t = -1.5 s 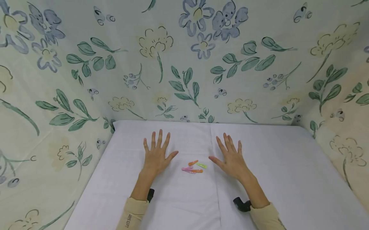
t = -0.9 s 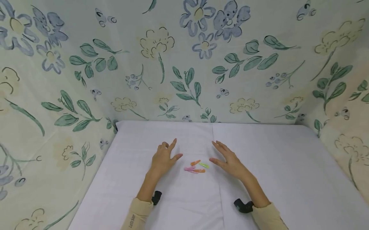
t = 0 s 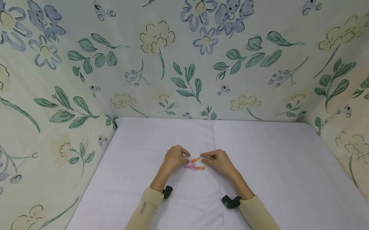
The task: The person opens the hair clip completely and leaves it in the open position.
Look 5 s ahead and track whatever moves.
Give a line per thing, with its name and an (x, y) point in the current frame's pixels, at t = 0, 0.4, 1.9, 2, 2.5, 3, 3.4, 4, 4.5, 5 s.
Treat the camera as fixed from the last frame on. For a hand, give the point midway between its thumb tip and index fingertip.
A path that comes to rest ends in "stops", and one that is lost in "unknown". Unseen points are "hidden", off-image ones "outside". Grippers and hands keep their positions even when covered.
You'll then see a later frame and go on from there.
orange snap hair clip: (195, 160) (195, 160) (196, 160) (196, 160) (196, 156) (196, 153) stops
left hand: (192, 159) (196, 163) (195, 162) (194, 161) (194, 157) (194, 154) (196, 154) stops
right hand: (204, 160) (202, 160) (203, 161) (203, 160) (205, 157) (202, 154) (204, 152) stops

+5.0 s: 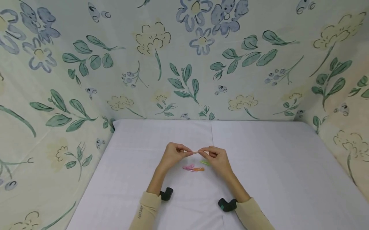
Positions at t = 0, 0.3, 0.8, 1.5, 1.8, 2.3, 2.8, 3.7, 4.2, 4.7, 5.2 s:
orange snap hair clip: (195, 152) (195, 152) (196, 147) (196, 142) (197, 141) (198, 141) (197, 144) stops
left hand: (195, 154) (195, 153) (195, 147) (196, 143) (197, 141) (197, 142) (196, 145) (196, 144) (195, 145) (190, 151) (191, 157)
right hand: (203, 153) (202, 153) (202, 149) (203, 143) (204, 142) (205, 143) (204, 146) (204, 146) (208, 148) (211, 157) (210, 163)

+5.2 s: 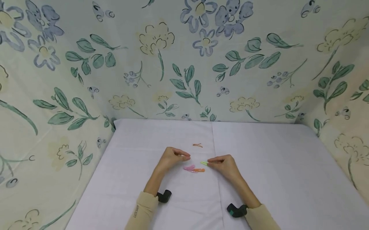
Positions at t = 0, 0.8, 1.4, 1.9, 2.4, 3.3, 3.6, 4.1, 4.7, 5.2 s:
lime green snap hair clip: (205, 164) (196, 160) (196, 156) (197, 153) (194, 158) (196, 154) stops
right hand: (211, 164) (202, 162) (200, 160) (201, 157) (201, 158) (203, 156) stops

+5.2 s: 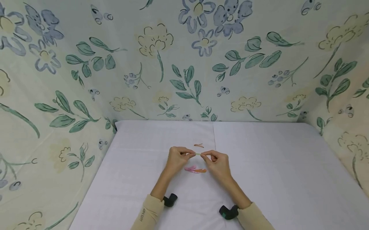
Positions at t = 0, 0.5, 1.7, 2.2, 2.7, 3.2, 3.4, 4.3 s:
pink snap hair clip: (191, 171) (191, 171) (191, 171) (191, 171) (191, 171) (195, 171) (196, 173) (201, 164)
left hand: (198, 155) (198, 157) (198, 149) (196, 149) (190, 156) (193, 172) (195, 175) (203, 161)
right hand: (203, 156) (204, 156) (205, 151) (205, 151) (206, 163) (204, 171) (203, 170) (204, 166)

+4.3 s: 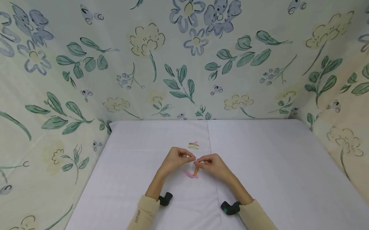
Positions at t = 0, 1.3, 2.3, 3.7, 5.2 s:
pink snap hair clip: (195, 162) (193, 162) (194, 156) (193, 154) (193, 151)
left hand: (198, 159) (195, 164) (194, 157) (193, 156) (192, 150)
right hand: (198, 164) (198, 162) (200, 158) (200, 156) (200, 153)

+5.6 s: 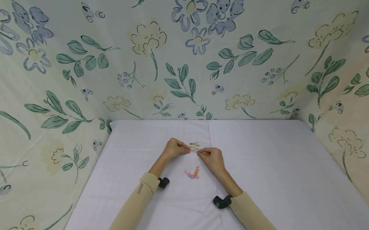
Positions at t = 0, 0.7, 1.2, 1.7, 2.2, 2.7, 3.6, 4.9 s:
orange snap hair clip: (197, 171) (197, 171) (197, 172) (196, 173) (195, 172) (195, 171) (196, 158) (195, 153)
left hand: (192, 150) (187, 160) (192, 169) (194, 174) (193, 174) (194, 171) (197, 162) (194, 153)
right hand: (200, 153) (202, 163) (202, 171) (201, 174) (203, 174) (202, 173) (199, 156) (200, 156)

